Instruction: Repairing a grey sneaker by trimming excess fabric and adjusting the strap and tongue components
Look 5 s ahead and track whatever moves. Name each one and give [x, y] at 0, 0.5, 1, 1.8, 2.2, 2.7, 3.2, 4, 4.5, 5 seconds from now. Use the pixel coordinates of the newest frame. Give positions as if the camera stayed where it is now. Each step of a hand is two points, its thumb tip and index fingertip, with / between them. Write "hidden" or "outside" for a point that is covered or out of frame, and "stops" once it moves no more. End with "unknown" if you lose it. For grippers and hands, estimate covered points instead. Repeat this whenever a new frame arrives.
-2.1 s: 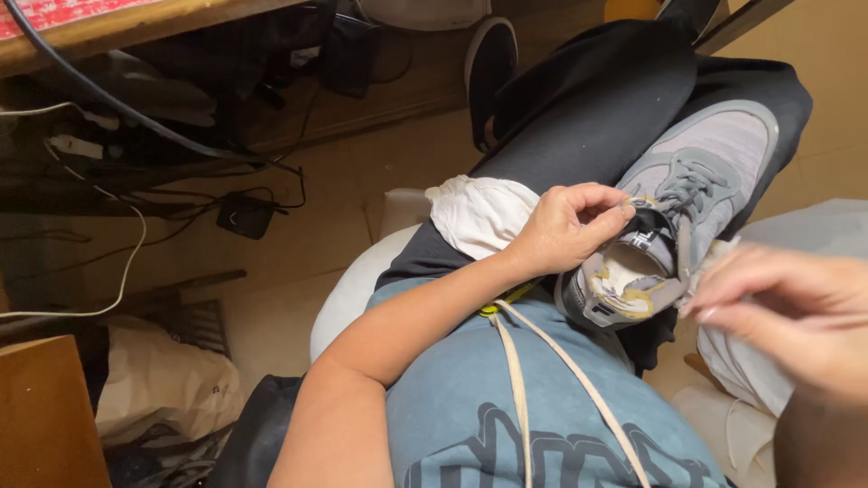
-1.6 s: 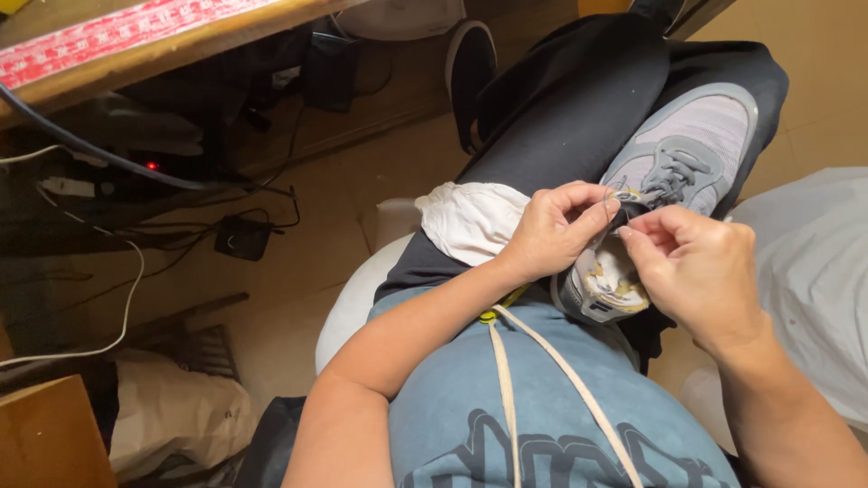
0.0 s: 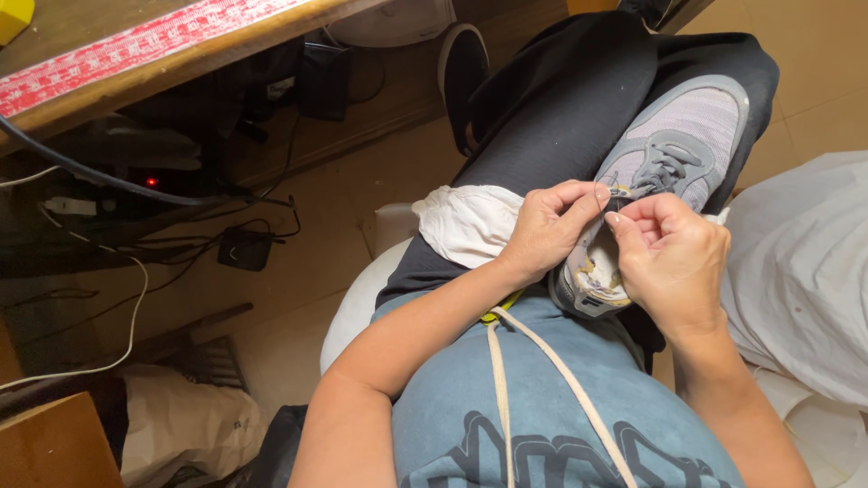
grey sneaker: [655, 187] [653, 191] [655, 191] [654, 196] [648, 201] stops
sewing needle with thread: [617, 205] [621, 216] [624, 213] [616, 193] [612, 189] [628, 183] [624, 179] [619, 155] [613, 180] [606, 204]
left hand: [603, 195]/[612, 200] [603, 197]/[606, 215] [602, 199]/[612, 207] [609, 201]/[621, 200] [608, 204]/[612, 201] [604, 204]/[601, 189] [611, 194]/[612, 181] [605, 236]/[604, 239] [598, 220]/[580, 190] [617, 215]/[627, 193]
right hand: [616, 216]/[624, 222] [617, 236]/[629, 223] [627, 229]/[631, 227] [619, 217]/[623, 185] [615, 186]/[610, 200] [637, 178]/[633, 176] [630, 203]/[631, 175] [629, 150]/[631, 164] outside/[748, 74] outside/[771, 22]

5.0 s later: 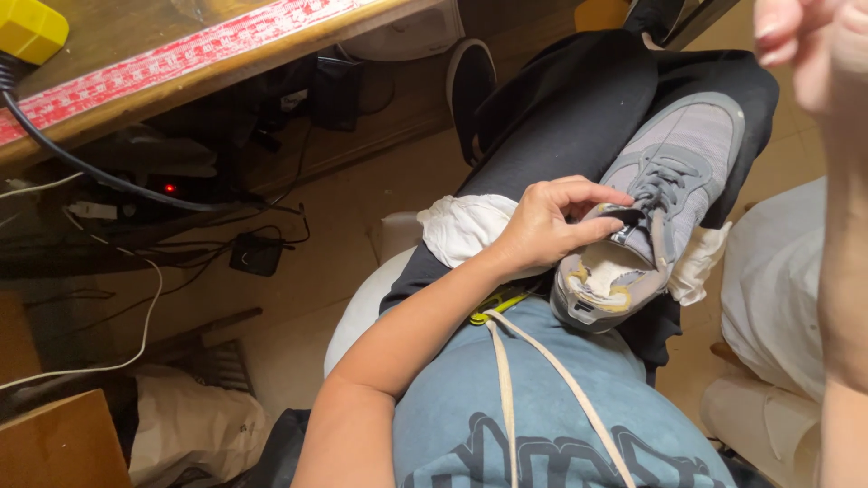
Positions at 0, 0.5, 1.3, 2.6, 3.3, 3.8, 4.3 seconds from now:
sewing needle with thread: [608, 214] [602, 237] [615, 243] [615, 222] [612, 218] [614, 216] hidden
left hand: [619, 225]/[629, 203] [597, 216]/[603, 206] [595, 205]/[599, 200] [602, 204]/[611, 205] [600, 203]/[611, 203] [600, 208]/[611, 206] [601, 212]/[609, 205]
right hand: [832, 10]/[774, 36] [617, 243]/[619, 244] [633, 247]/[633, 249] [625, 230]/[627, 233] [620, 229]/[622, 233] [617, 221]/[644, 214] [613, 209]/[626, 190]

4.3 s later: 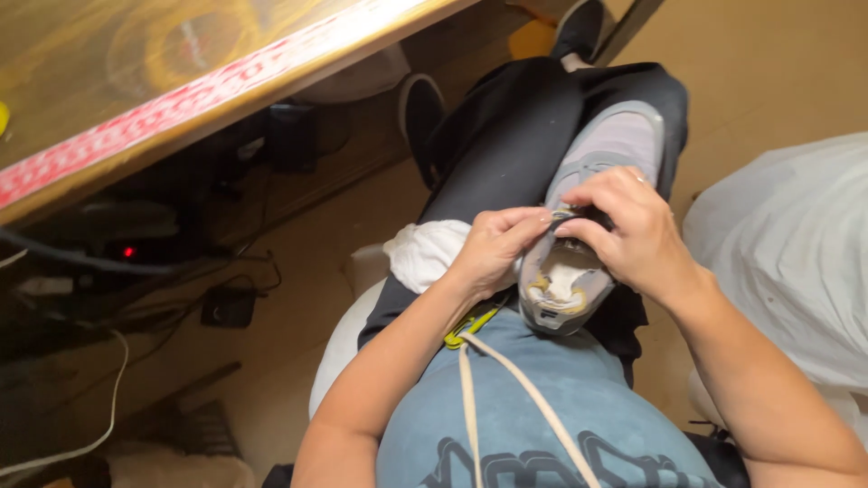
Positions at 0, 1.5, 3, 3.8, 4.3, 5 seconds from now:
left hand: [550, 223]/[557, 215] [515, 231]/[510, 201] [549, 231]/[542, 221] [543, 217]/[546, 224] [538, 216]/[548, 214] [564, 235]/[563, 227]
right hand: [557, 219]/[565, 200] [472, 349]/[470, 358] [501, 122]/[483, 115] [574, 235]/[569, 229] [583, 228]/[580, 229] [577, 14]/[577, 29]

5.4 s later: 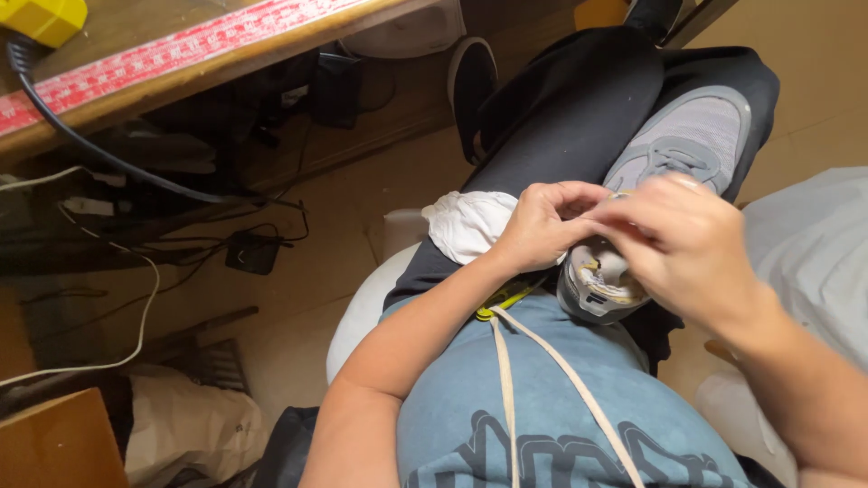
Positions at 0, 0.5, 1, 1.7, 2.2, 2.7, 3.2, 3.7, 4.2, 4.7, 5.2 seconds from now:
grey sneaker: [654, 197] [656, 200] [657, 200] [658, 199] [657, 196] [657, 198] [657, 195] [656, 196] [655, 197] [655, 202] [641, 217]
left hand: [613, 223]/[615, 205] [609, 212]/[615, 207] [607, 211]/[619, 207] [606, 210]/[616, 204] [604, 210]/[615, 211] [605, 209]/[618, 215] [607, 211]/[620, 213] [605, 207]/[618, 213] [604, 209]/[618, 213] [614, 234]/[621, 210] [614, 226]/[626, 179]
right hand: [605, 215]/[594, 220] [627, 226]/[633, 228] [629, 230]/[636, 232] [626, 228]/[634, 232] [621, 222]/[631, 226] [628, 227]/[637, 227] [630, 223]/[637, 225] [626, 224]/[639, 226] [631, 219]/[639, 229] [617, 214]/[607, 196] [692, 86]/[701, 105]

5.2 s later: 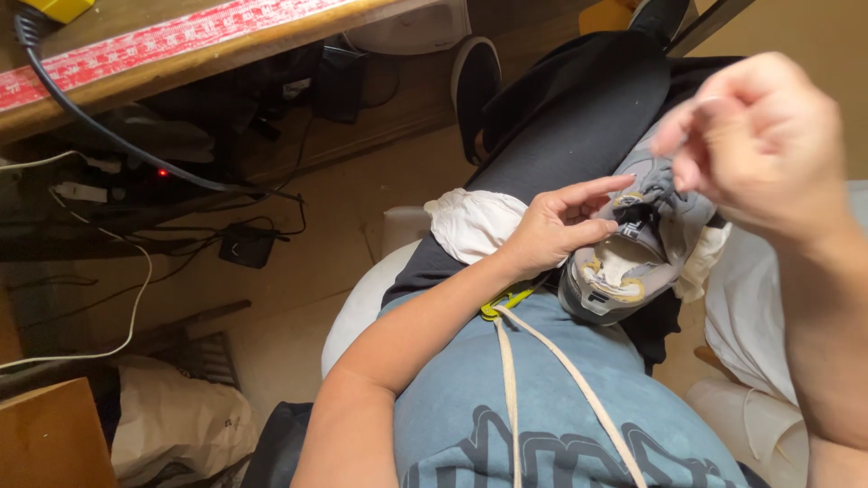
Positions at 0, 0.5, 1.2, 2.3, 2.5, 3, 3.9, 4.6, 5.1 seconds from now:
grey sneaker: [644, 220] [656, 210] [655, 206] [657, 200] [656, 197] [656, 203] [654, 209] stops
sewing needle with thread: hidden hidden hidden [633, 221] [629, 219] [621, 208] [618, 194] [625, 179] [658, 197]
left hand: [617, 228]/[630, 182] [616, 221]/[622, 203] [607, 215]/[611, 206] [609, 217]/[621, 211] [608, 219]/[620, 212] [607, 218]/[621, 207] [608, 216]/[614, 203] [608, 218]/[619, 170] [596, 226]/[660, 183]
right hand: [702, 89]/[711, 108] [769, 193]/[760, 199] [647, 226]/[654, 219] [629, 225]/[649, 231] [628, 219]/[657, 235] [622, 221]/[637, 197] [619, 182]/[623, 189] [627, 216]/[633, 182] [670, 206]/[672, 201]

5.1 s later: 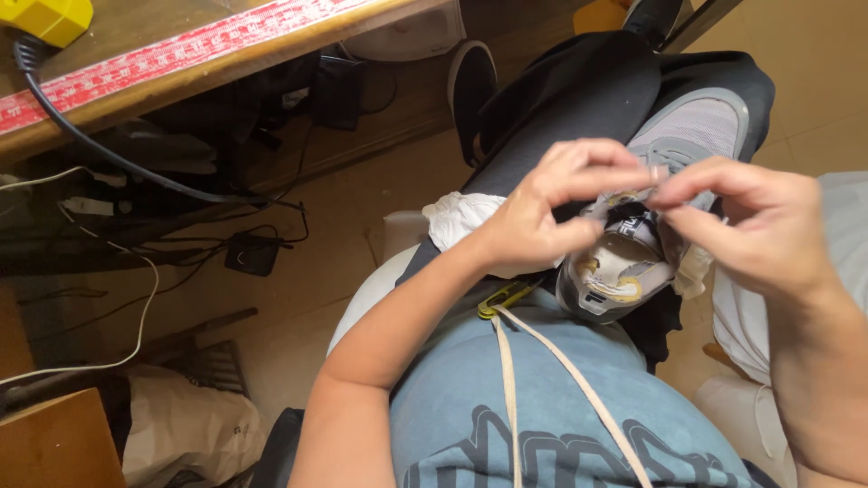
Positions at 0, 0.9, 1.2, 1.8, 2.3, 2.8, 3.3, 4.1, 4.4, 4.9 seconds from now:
grey sneaker: [651, 209] [672, 203] [668, 209] [668, 224] [661, 217] [658, 218] [660, 215] [656, 217] [656, 219] [648, 224]
sewing needle with thread: [652, 194] hidden hidden hidden [645, 235] [637, 217] [636, 216] [633, 218] [627, 203] [612, 200]
left hand: [590, 224]/[652, 181] [594, 245]/[590, 230] [600, 224]/[608, 208] [623, 220]/[631, 213] [612, 209]/[621, 208] [612, 207]/[620, 208] [612, 210]/[626, 204] [614, 209]/[627, 206] [611, 209]/[627, 207] [605, 217]/[572, 203]
right hand: [664, 203]/[666, 198] [589, 169]/[599, 179] [638, 114]/[633, 135] outside/[803, 22] [660, 237]/[660, 241] [659, 223]/[655, 229] [643, 220]/[649, 224] [644, 232]/[646, 225] [629, 220]/[638, 199] [617, 197]/[629, 215]

